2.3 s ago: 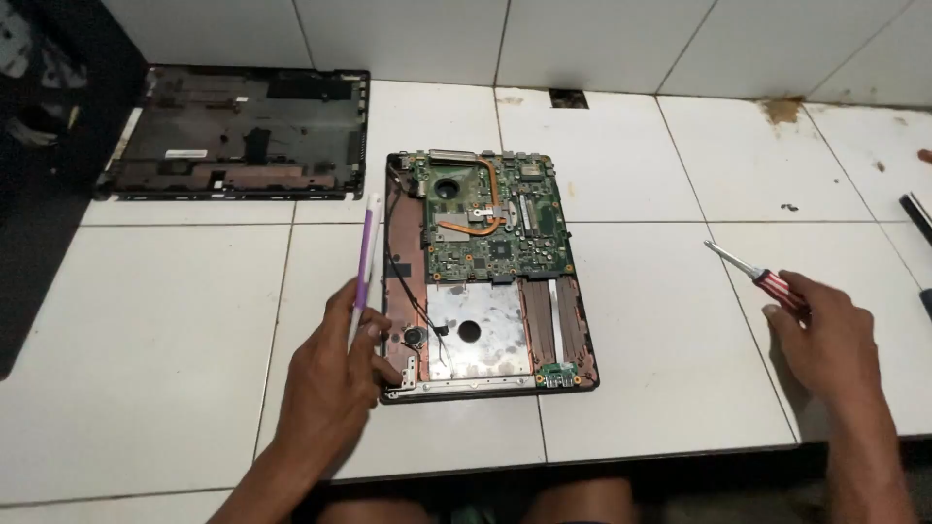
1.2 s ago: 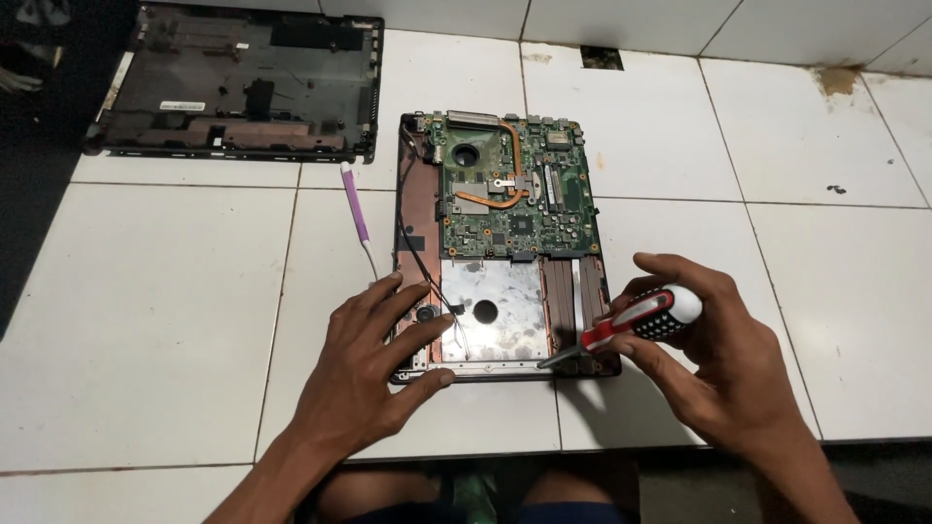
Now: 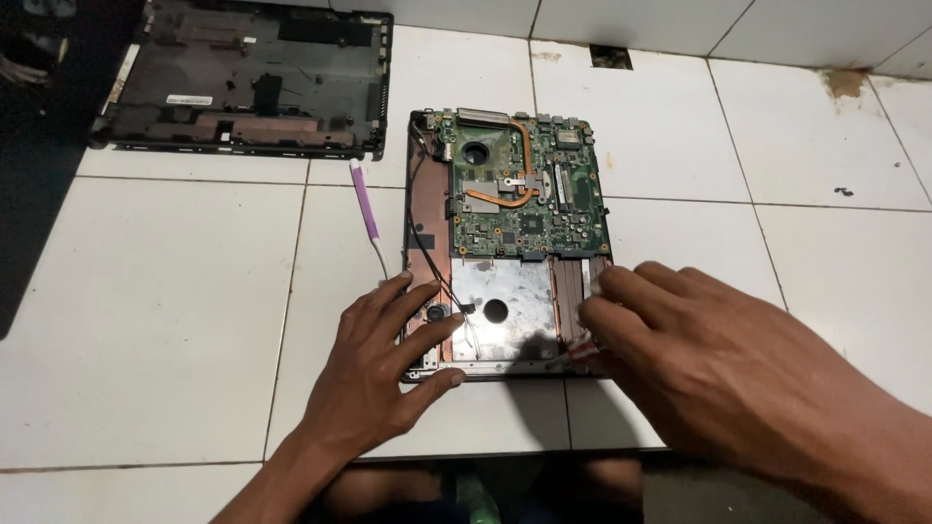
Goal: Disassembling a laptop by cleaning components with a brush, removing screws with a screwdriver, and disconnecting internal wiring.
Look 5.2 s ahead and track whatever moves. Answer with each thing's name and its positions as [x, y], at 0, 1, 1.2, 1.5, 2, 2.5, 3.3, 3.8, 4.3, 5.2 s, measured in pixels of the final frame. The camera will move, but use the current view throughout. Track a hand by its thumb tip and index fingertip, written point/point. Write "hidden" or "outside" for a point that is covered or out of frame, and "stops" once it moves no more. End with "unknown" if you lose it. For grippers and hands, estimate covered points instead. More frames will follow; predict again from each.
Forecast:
screwdriver with flag-patterned handle: [582, 351] [632, 350] [613, 350] [580, 351] [573, 355] [564, 360] [567, 343] [561, 347] [557, 349] [539, 354]
right hand: [574, 477]/[594, 339] [599, 361]/[661, 338] [593, 362]/[621, 346] [580, 369]/[572, 335] [620, 383]/[610, 374] [569, 376]/[566, 355] [598, 361]/[589, 339] [575, 364]/[576, 341] [566, 363]/[579, 346] [539, 372]/[565, 333]

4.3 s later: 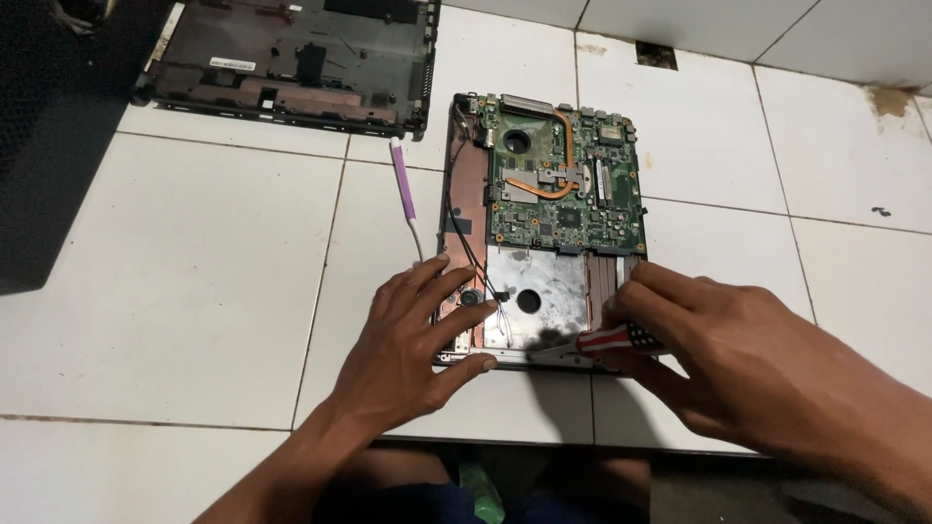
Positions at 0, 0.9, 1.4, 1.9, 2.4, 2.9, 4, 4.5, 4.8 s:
screwdriver with flag-patterned handle: [601, 341] [592, 345] [598, 349] [601, 342] [588, 325] [583, 326] [540, 327] [625, 364] [637, 365]
left hand: [491, 359]/[490, 313] [495, 361]/[494, 312] [493, 360]/[492, 311] [489, 357]/[490, 309] [491, 358]/[490, 309] [473, 353]/[490, 308] [449, 364]/[489, 307] [457, 358]/[475, 313] [465, 360]/[478, 308]
right hand: [610, 355]/[623, 340] [581, 362]/[610, 325] [593, 432]/[594, 323] [613, 377]/[580, 322] [561, 348]/[562, 284] [567, 346]/[579, 292] [528, 336]/[518, 268] [552, 337]/[564, 248] [566, 342]/[591, 257]

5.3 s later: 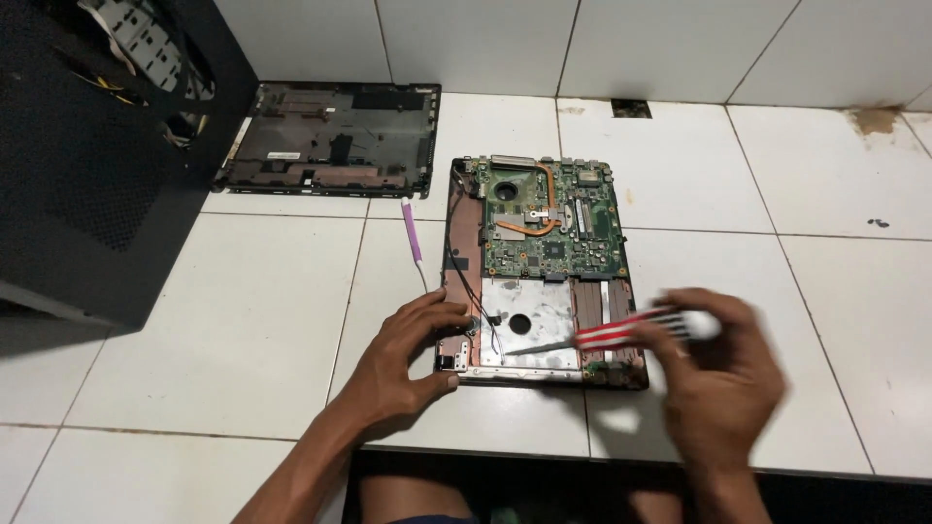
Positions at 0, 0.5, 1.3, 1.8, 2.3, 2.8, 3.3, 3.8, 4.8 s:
screwdriver with flag-patterned handle: [615, 335] [712, 332] [660, 329] stops
thin black antenna cable: [460, 274] [455, 267] [422, 239] [425, 251] [436, 260] [428, 260] [440, 259] [444, 262] [450, 262]
left hand: [458, 379]/[466, 323] [454, 322]/[475, 303] [441, 291]/[443, 294] [434, 289]/[444, 265] [449, 339]/[448, 315] [455, 334]/[451, 317] [444, 327]/[452, 316] [445, 330]/[448, 326] [453, 343]/[457, 338]
right hand: [636, 319]/[678, 296] [710, 351]/[752, 361] [457, 340]/[451, 321] [445, 332]/[445, 315] [467, 343]/[465, 314] [471, 336]/[456, 320] [489, 333]/[481, 328] [490, 328]/[484, 325] [482, 347]/[477, 344]

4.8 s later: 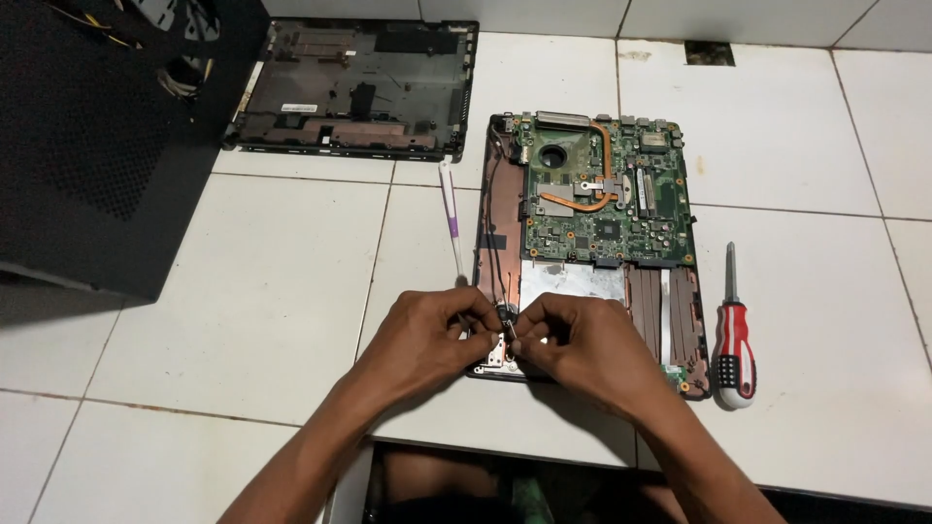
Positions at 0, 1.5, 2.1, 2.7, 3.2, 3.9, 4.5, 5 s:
thin black antenna cable: [488, 240] [488, 243] [486, 242] [498, 243] [502, 244] [509, 249] [490, 246] [482, 247]
left hand: [491, 338]/[495, 332] [494, 338]/[504, 329] [490, 340]/[500, 339] [500, 360]/[502, 325] [511, 353]/[506, 322] [507, 351]/[510, 326] [488, 356]/[474, 318] [491, 360]/[484, 326]
right hand: [523, 342]/[517, 337] [531, 319]/[527, 313] [529, 320]/[519, 308] [545, 331]/[543, 319] [543, 331]/[542, 317] [546, 333]/[536, 322] [518, 335]/[515, 324] [507, 331]/[509, 325]

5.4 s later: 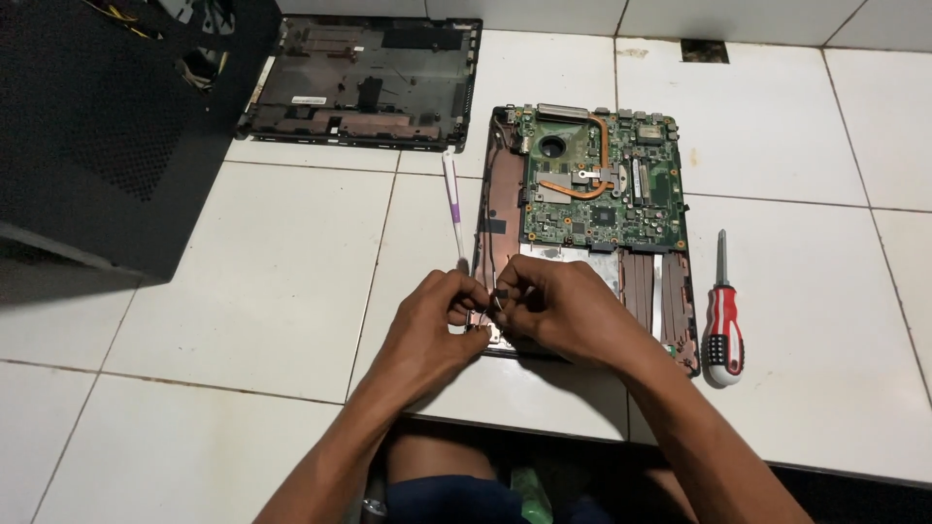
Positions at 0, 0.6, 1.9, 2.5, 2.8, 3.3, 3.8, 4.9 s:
left hand: [485, 336]/[480, 303] [483, 339]/[481, 305] [498, 317]/[484, 313] [496, 318]/[469, 321] [494, 320]/[467, 321] [492, 320]/[467, 319] [484, 318]/[474, 319] [488, 306]/[482, 302]
right hand: [508, 315]/[511, 306] [506, 319]/[512, 311] [526, 322]/[521, 308] [525, 352]/[505, 329] [531, 342]/[500, 326] [557, 364]/[495, 327] [535, 329]/[498, 320] [508, 330]/[498, 313]

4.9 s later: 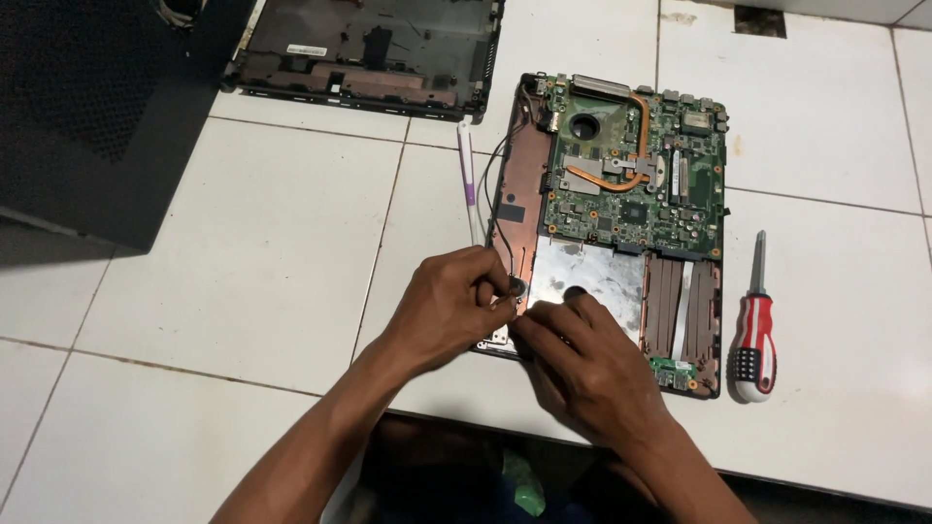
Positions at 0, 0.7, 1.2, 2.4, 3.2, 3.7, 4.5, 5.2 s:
thin black antenna cable: [489, 211] [490, 213] [483, 199] [490, 197] [504, 207] [481, 191] [566, 186] [543, 172]
left hand: [502, 306]/[496, 302] [501, 304]/[499, 309] [506, 296]/[489, 293] [507, 298]/[503, 282] [514, 303]/[519, 294] [473, 264]/[492, 253] [476, 277]/[478, 273] [576, 270]/[576, 272]
right hand: [524, 338]/[515, 320] [523, 342]/[515, 316] [535, 310]/[528, 310] [523, 308]/[529, 308] [520, 313]/[525, 299] [509, 296]/[504, 279] [695, 239]/[686, 228] [627, 299]/[628, 288]

